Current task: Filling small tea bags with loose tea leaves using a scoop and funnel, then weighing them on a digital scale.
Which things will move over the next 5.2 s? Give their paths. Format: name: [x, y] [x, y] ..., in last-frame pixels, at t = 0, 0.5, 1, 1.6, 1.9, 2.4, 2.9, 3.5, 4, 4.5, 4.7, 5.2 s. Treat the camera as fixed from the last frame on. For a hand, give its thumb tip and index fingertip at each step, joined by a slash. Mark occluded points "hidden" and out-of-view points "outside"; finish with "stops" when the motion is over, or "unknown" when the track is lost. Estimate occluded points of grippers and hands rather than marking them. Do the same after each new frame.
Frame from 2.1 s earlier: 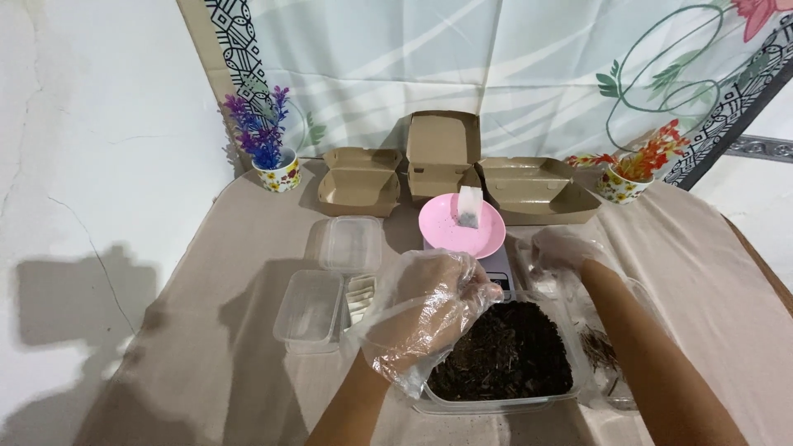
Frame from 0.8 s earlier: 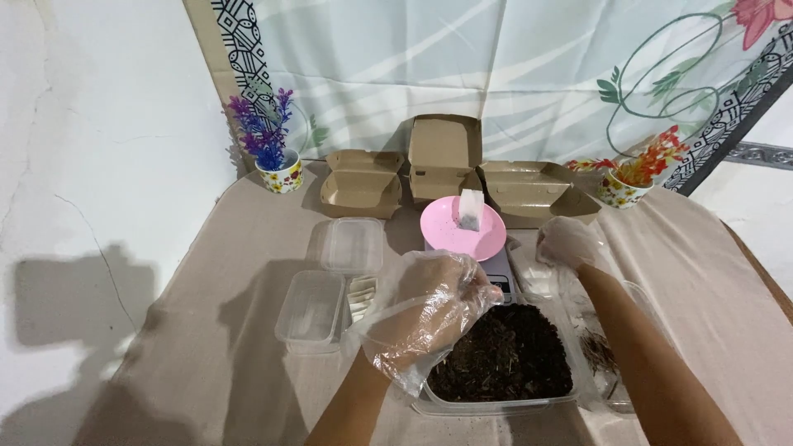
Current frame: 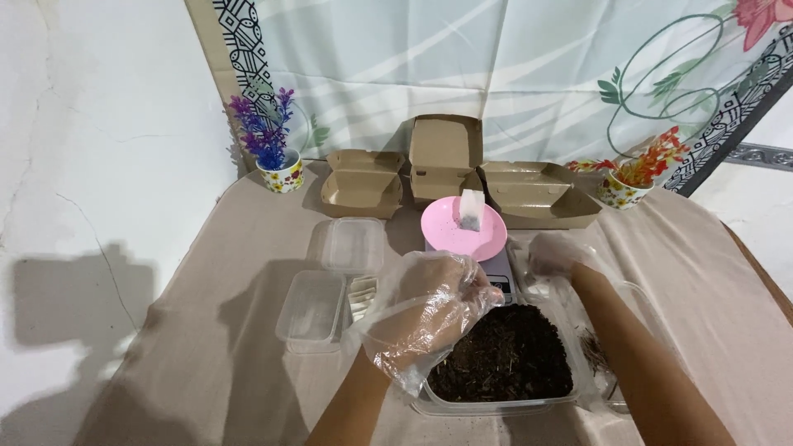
empty white tea bag: hidden hidden [541, 235] [534, 220] [541, 222] [509, 256] [515, 276] [509, 266] [508, 271] [504, 260] [503, 266] [513, 272]
left hand: [482, 299]/[494, 292] [488, 292]/[485, 298] [491, 292]/[482, 298] [491, 295]/[480, 303] [495, 293]/[481, 302] [439, 281]/[450, 254] [495, 282]/[490, 284] [486, 277]/[483, 278] [489, 282]/[482, 279] [500, 258]/[491, 276] [493, 255]/[493, 261] [481, 242]/[486, 235]
right hand: [531, 267]/[534, 263] [538, 261]/[545, 259] [556, 243]/[564, 241] [592, 235]/[575, 239] [576, 221]/[571, 236] [553, 271]/[539, 273] [547, 273]/[524, 273] [510, 278]/[492, 251] [535, 245]/[521, 232] [520, 253]/[507, 246] [516, 249]/[502, 250] [533, 246]/[514, 249]

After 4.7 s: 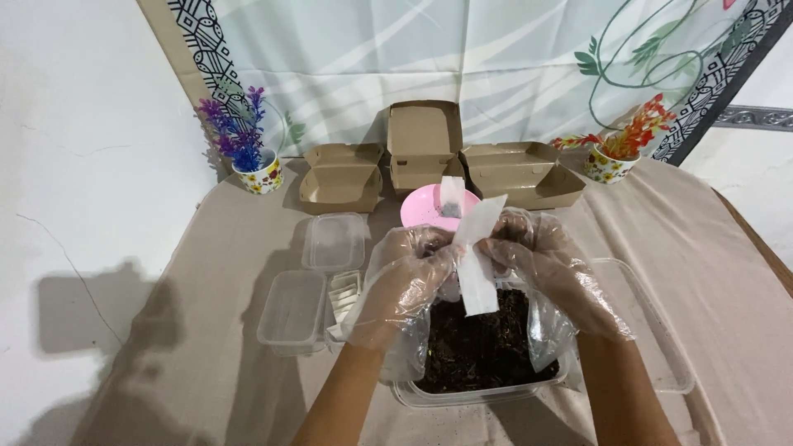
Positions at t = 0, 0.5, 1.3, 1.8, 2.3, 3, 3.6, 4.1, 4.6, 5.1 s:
empty white tea bag: [473, 254] [483, 259] [473, 257] [466, 250] [475, 228] [470, 233] [481, 248] [477, 254] [477, 255] [479, 248]
left hand: [460, 244]/[461, 250] [449, 231]/[455, 224] [457, 234]/[459, 225] [442, 243]/[440, 235] [444, 243]/[446, 231] [452, 256]/[456, 245] [459, 250]/[467, 234] [467, 251]/[468, 239] [464, 248]/[472, 245] [460, 236]/[454, 214]
right hand: [487, 236]/[475, 237] [500, 232]/[482, 236] [500, 241]/[472, 230] [491, 261]/[458, 234] [498, 261]/[492, 245] [490, 209]/[476, 208] [515, 254]/[504, 237] [507, 265]/[503, 242] [505, 258]/[498, 248] [504, 248]/[496, 242]

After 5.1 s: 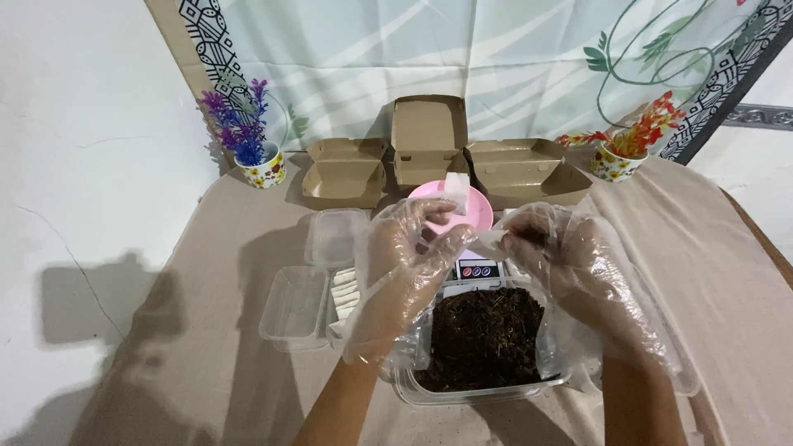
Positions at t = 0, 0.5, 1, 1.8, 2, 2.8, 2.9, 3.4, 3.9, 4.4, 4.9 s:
empty white tea bag: [487, 243] [472, 242] [459, 243] [456, 245] [457, 248] [457, 268] [459, 268] [458, 270] [460, 270] [454, 274] [453, 270]
left hand: [470, 230]/[462, 208] [474, 252]/[467, 225] [458, 245]/[463, 223] [460, 249]/[465, 244] [471, 232]/[459, 240] [445, 251]/[450, 264] [452, 252]/[453, 268] [445, 246]/[445, 268] [447, 244]/[441, 271] [445, 239]/[443, 268] [441, 244]/[439, 269]
right hand: [511, 244]/[503, 237] [523, 238]/[497, 235] [506, 239]/[490, 222] [492, 246]/[474, 225] [482, 260]/[477, 237] [502, 232]/[467, 229] [502, 231]/[468, 234] [473, 252]/[459, 242] [464, 251]/[458, 237] [463, 275]/[460, 269] [483, 288]/[480, 283]

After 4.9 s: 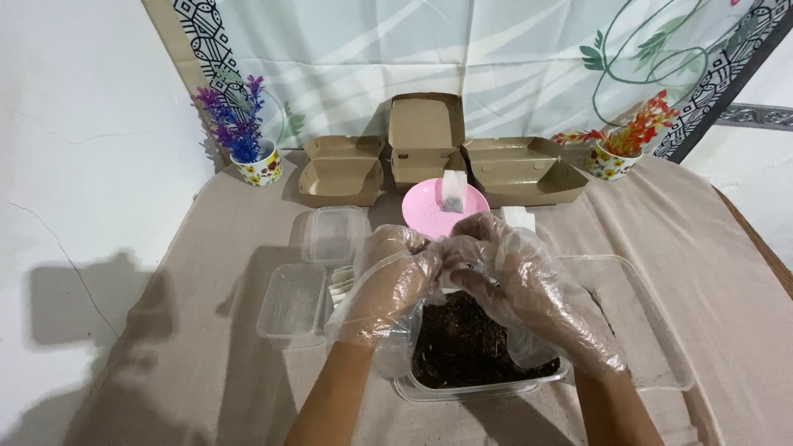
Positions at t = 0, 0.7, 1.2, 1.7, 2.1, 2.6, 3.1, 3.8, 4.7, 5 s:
empty white tea bag: [449, 270] [452, 262] [451, 270] [450, 263] [452, 267] [453, 261] [448, 273] [447, 274] [470, 216] [472, 218]
left hand: [436, 243]/[434, 269] [437, 247]/[436, 263] [438, 251]/[437, 266] [444, 248]/[444, 255] [433, 245]/[435, 251] [437, 251]/[440, 259] [449, 257]/[446, 264] [439, 248]/[444, 255] [450, 236]/[457, 244] [439, 226]/[444, 243]
right hand: [479, 288]/[476, 282] [457, 248]/[454, 255] [464, 269]/[453, 267] [461, 261]/[459, 258] [461, 283]/[460, 264] [471, 265]/[466, 251] [470, 282]/[476, 258] [448, 281]/[459, 279] [518, 244]/[482, 235] [513, 247]/[483, 231]

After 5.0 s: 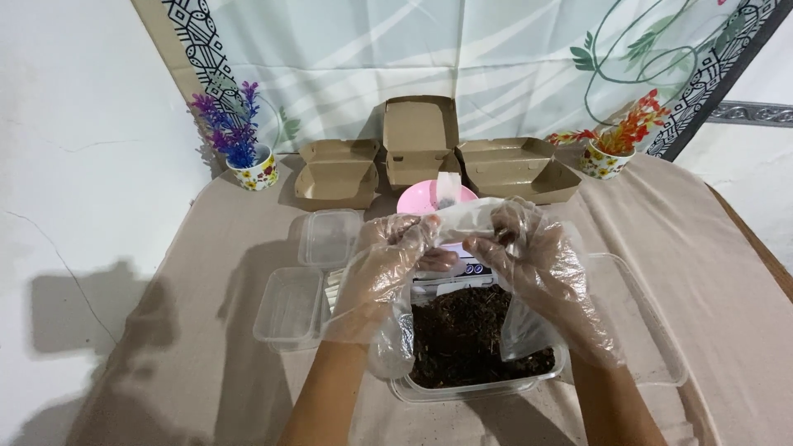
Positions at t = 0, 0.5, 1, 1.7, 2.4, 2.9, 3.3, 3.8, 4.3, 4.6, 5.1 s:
empty white tea bag: [467, 221] [473, 227] [468, 231] [460, 226] [453, 215] [450, 217] [449, 216] [450, 218] [446, 223] [451, 248] [473, 275]
left hand: [433, 230]/[439, 246] [451, 231]/[458, 240] [442, 202]/[451, 228] [430, 224]/[437, 228] [425, 213]/[426, 222] [425, 209]/[421, 224] [421, 209]/[420, 223] [421, 215]/[431, 212] [424, 216]/[430, 216] [418, 245]/[430, 237] [450, 266]/[463, 260]
right hand: [509, 249]/[479, 233] [527, 269]/[492, 246] [526, 252]/[489, 240] [538, 207]/[516, 196] [449, 316]/[449, 314] [439, 325]/[440, 322] [435, 316]/[450, 320] [437, 316]/[435, 325] [446, 322]/[433, 329] [476, 295]/[473, 294] [499, 266]/[497, 259]

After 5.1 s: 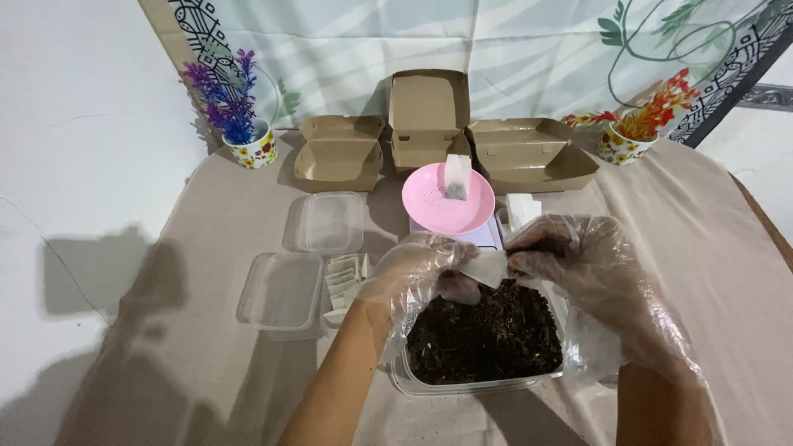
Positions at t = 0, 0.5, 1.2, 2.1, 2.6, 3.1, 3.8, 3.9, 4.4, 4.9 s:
empty white tea bag: [484, 266] [491, 271] [501, 289] [508, 287] [502, 300] [496, 304] [473, 276] [472, 276] [468, 272] [452, 261]
left hand: [460, 256]/[473, 249] [469, 262]/[481, 258] [487, 269]/[493, 279] [479, 273]/[488, 280] [472, 291]/[482, 294] [475, 286]/[484, 295] [453, 271]/[456, 268] [462, 271]/[462, 268] [446, 270]/[446, 262] [438, 258]/[440, 256]
right hand: [514, 260]/[512, 251] [518, 268]/[513, 262] [522, 276]/[512, 273] [518, 271]/[516, 269] [511, 276]/[504, 282] [510, 282]/[503, 282] [512, 290]/[511, 303] [506, 296]/[505, 303] [482, 292]/[483, 277] [455, 312]/[471, 323]

